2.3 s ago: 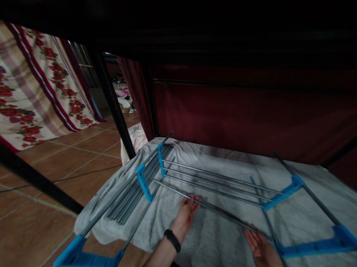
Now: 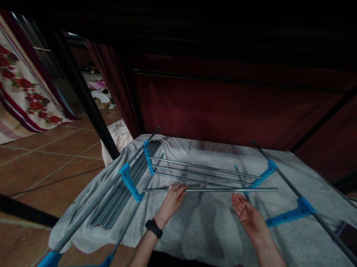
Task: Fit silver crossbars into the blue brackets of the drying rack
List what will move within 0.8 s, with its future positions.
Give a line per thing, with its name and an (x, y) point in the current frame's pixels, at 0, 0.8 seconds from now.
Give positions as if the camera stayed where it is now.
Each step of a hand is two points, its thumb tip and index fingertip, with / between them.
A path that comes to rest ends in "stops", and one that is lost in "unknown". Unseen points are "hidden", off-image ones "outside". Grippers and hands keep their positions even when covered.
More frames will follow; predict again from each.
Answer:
silver metal crossbar: (210, 190) (189, 192)
left hand: (185, 193)/(190, 192) (173, 191)/(177, 191)

